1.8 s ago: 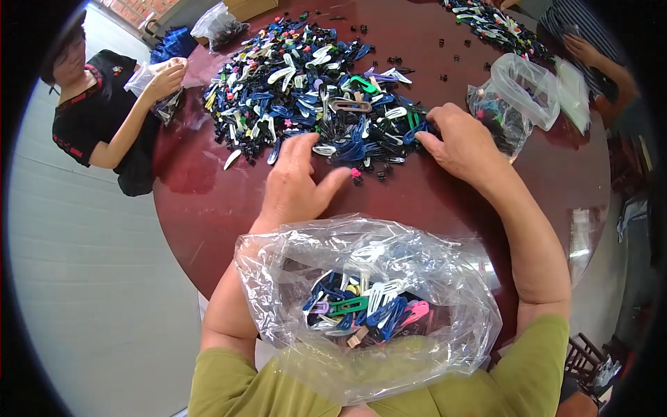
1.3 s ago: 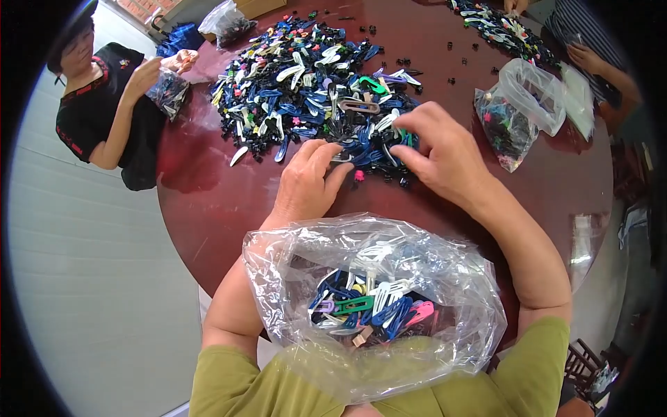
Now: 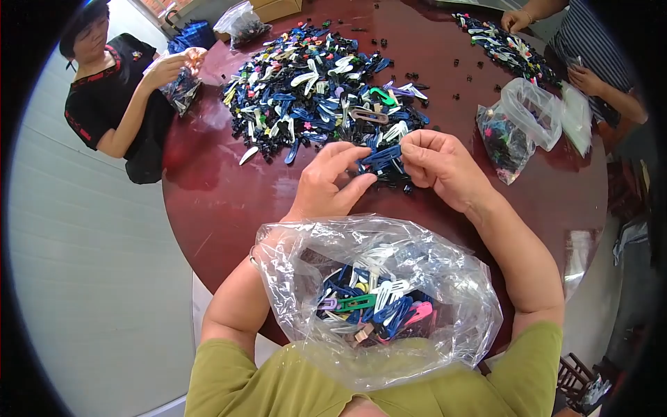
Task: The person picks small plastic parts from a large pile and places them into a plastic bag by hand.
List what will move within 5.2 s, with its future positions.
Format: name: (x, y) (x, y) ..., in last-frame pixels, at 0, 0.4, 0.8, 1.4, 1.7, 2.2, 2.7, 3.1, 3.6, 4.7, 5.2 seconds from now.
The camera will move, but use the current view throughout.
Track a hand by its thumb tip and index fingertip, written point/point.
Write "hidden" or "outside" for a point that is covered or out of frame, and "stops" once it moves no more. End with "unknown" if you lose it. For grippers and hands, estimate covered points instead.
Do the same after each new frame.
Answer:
bunch of blue snap hair clips: (381, 157) (376, 159) (398, 164) (392, 308) (392, 308) (392, 308) (392, 308) hidden hidden hidden hidden
white snap hair clip: hidden hidden hidden hidden (401, 158) (406, 255) (352, 295) (352, 295) (352, 295) hidden hidden
blue snap hair clip: hidden hidden hidden hidden hidden hidden (394, 169) (407, 156) hidden hidden hidden
left hand: (366, 176)/(364, 153) (365, 176)/(369, 164) (343, 160)/(340, 142) (345, 171)/(342, 156) (345, 171)/(342, 156) (350, 174)/(349, 157) (365, 197)/(352, 161) (363, 183)/(352, 157) (360, 175)/(350, 154) (358, 174)/(346, 158) (355, 175)/(348, 162)
right hand: (405, 144)/(402, 156) (394, 150)/(395, 161) (429, 147)/(426, 159) (402, 175)/(406, 170) (412, 162)/(415, 161) (421, 225)/(419, 218) (406, 176)/(407, 169) (427, 164)/(427, 166) (422, 155)/(420, 143) (442, 178)/(441, 169) (449, 191)/(446, 183)

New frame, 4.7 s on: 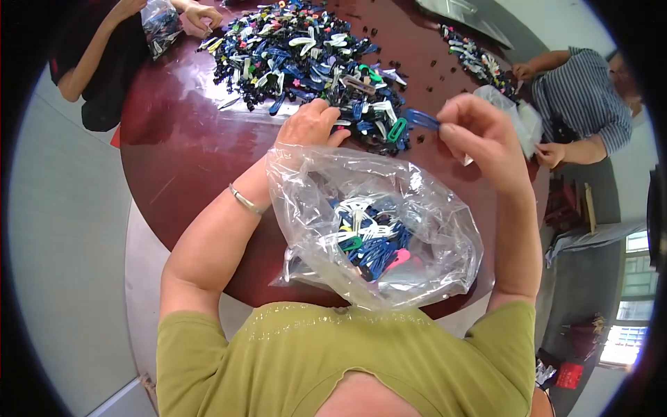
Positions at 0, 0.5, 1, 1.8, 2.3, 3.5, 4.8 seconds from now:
long green hair clip: (397, 130) (397, 130) (392, 135) (400, 122) (347, 214) stops
blue snap hair clip: hidden hidden hidden hidden (407, 132) (441, 149) hidden
right hand: (443, 130)/(442, 125) (439, 147)/(436, 141) (406, 135)/(399, 127) (410, 128)/(411, 124) (430, 135)/(425, 121) (454, 127)/(450, 120) (408, 136)/(409, 132)

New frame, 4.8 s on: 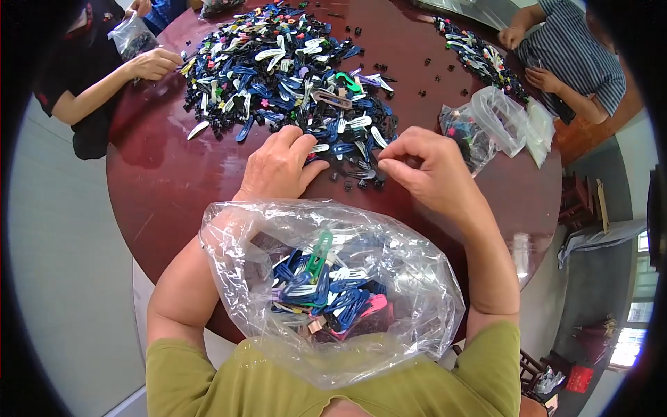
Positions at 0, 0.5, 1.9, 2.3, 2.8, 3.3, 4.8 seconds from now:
black snap hair clip: hidden hidden (378, 157) (404, 204) (352, 312) (352, 312) hidden
white snap hair clip: (379, 138) (379, 138) (379, 138) (379, 138) (379, 138) (383, 134) (342, 306)
blue snap hair clip: hidden hidden hidden (392, 151) (392, 151) (392, 151) (395, 240)
left hand: (318, 163)/(311, 143) (317, 164)/(313, 141) (314, 170)/(317, 155) (313, 171)/(311, 161) (314, 164)/(307, 152) (314, 166)/(310, 145) (327, 163)/(336, 129)
right hand: (385, 164)/(388, 157) (374, 177)/(380, 172) (385, 165)/(387, 162) (410, 215)/(412, 206) (404, 156)/(409, 151) (401, 144)/(404, 147) (404, 223)/(401, 212)

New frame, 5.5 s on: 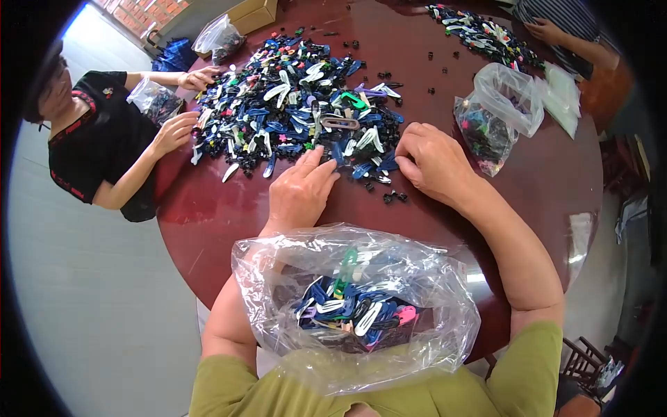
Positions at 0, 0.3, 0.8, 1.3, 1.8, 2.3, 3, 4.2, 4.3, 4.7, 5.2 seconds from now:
blue snap hair clip: (388, 164) (388, 161) (357, 275) hidden hidden hidden hidden hidden hidden hidden hidden
blue snap hair clip: hidden hidden hidden (370, 169) (373, 226) (368, 238) hidden hidden hidden hidden hidden
white snap hair clip: (368, 139) (368, 139) (368, 139) (368, 139) (368, 139) (368, 139) (368, 139) (352, 261) (333, 289) stops
left hand: (333, 174)/(330, 161) (321, 167)/(321, 158) (347, 213)/(301, 148) (346, 189)/(310, 141) (340, 185)/(302, 141) (340, 183)/(314, 143) (338, 181)/(314, 143) (328, 175)/(303, 137) (333, 179)/(314, 138) (322, 171)/(307, 135) (340, 189)/(312, 144)
right hand: (403, 160)/(404, 157) (404, 167)/(406, 162) (380, 223)/(377, 209) (382, 175)/(392, 168) (381, 196)/(370, 191) (375, 158)/(361, 136) (392, 147)/(386, 134) (383, 225)/(375, 214) (399, 156)/(394, 145) (395, 152)/(401, 151) (394, 149)/(397, 146)

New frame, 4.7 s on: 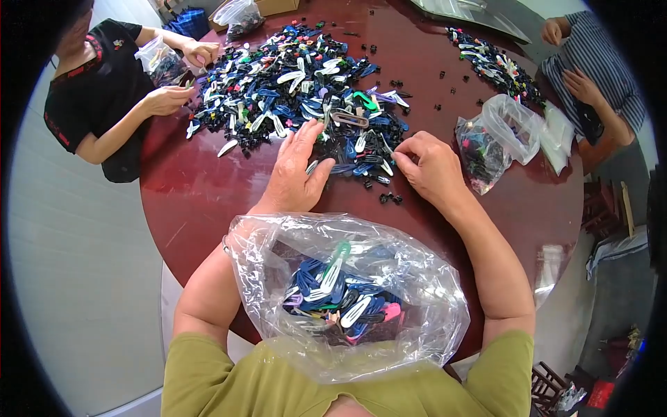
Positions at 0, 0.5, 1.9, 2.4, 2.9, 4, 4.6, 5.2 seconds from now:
silvery white snap hair clip: (389, 152) (382, 147) (308, 270) (308, 270) (308, 270) hidden hidden hidden
dark snap hair clip: hidden hidden hidden (392, 148) (386, 168) hidden hidden hidden
black snap hair clip: hidden hidden hidden hidden hidden (382, 154) (393, 146) (341, 292)
left hand: (326, 162)/(320, 124) (339, 183)/(321, 133) (333, 179)/(325, 141) (333, 179)/(324, 139) (334, 180)/(325, 142) (334, 180)/(331, 149) (333, 178)/(327, 156) (332, 175)/(324, 161)
right hand: (399, 156)/(404, 156) (398, 153)/(401, 152) (384, 166)/(384, 150) (403, 150)/(401, 138) (412, 166)/(404, 156) (391, 162)/(391, 157) (416, 155)/(415, 150) (387, 174)/(391, 169)

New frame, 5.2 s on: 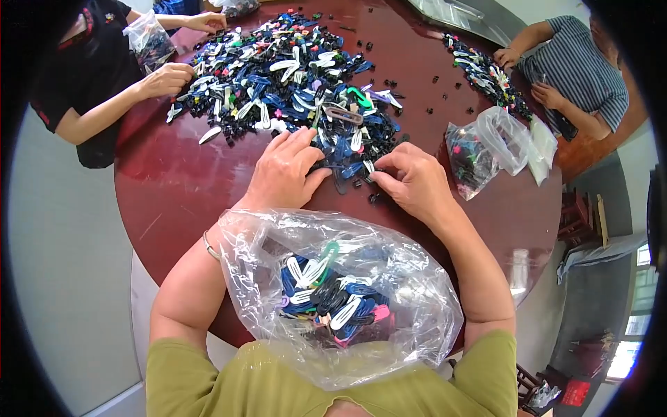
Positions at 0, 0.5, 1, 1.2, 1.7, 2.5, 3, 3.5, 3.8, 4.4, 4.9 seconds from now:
white snap hair clip: (370, 168) (384, 159) (311, 269) stops
blue snap hair clip: hidden (353, 171) (353, 171) (353, 171) (354, 173) (430, 242) (349, 310) (349, 310) hidden hidden hidden
blue snap hair clip: hidden hidden hidden hidden hidden hidden (341, 164) (364, 163) (410, 206) hidden hidden
left hand: (322, 171)/(315, 156) (323, 178)/(315, 137) (317, 176)/(307, 155) (316, 175)/(308, 155) (322, 173)/(318, 155) (321, 178)/(312, 160) (326, 177)/(321, 171) (334, 186)/(325, 133) (347, 211)/(320, 135) (340, 163)/(301, 112) (330, 165)/(293, 113)
right hand: (379, 174)/(382, 169) (395, 171)/(397, 172) (373, 173)/(371, 165) (361, 176)/(357, 159) (361, 176)/(365, 168) (413, 250)/(405, 223) (357, 177)/(353, 157) (381, 163)/(383, 162) (425, 202)/(429, 197) (403, 136)/(413, 116) (396, 79)/(409, 77)

